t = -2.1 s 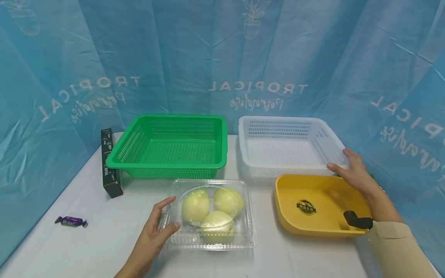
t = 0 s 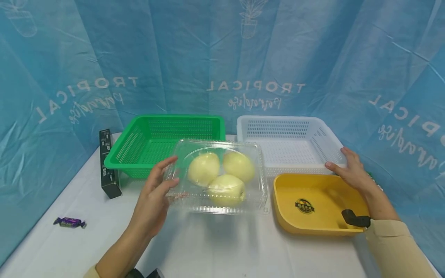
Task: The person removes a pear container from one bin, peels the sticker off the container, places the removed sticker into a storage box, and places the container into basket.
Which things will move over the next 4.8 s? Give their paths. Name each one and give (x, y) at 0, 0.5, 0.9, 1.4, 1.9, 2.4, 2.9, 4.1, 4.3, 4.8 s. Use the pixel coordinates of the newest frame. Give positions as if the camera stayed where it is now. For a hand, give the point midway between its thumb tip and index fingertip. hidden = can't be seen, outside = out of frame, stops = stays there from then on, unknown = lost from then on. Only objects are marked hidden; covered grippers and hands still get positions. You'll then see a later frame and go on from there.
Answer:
clear plastic container of pears: (218, 176) (237, 150) (248, 139) (262, 132) (276, 132) (284, 137) (284, 141) (284, 145) stops
left hand: (173, 167) (195, 142) (208, 130) (227, 120) (246, 118) (258, 121) (258, 125) (262, 132) (262, 134) (265, 138)

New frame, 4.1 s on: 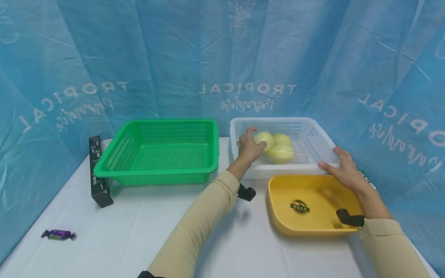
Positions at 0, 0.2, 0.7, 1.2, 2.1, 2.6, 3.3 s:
left hand: (255, 134) (255, 135) (258, 140) (258, 142) (259, 138) (259, 143) (254, 146)

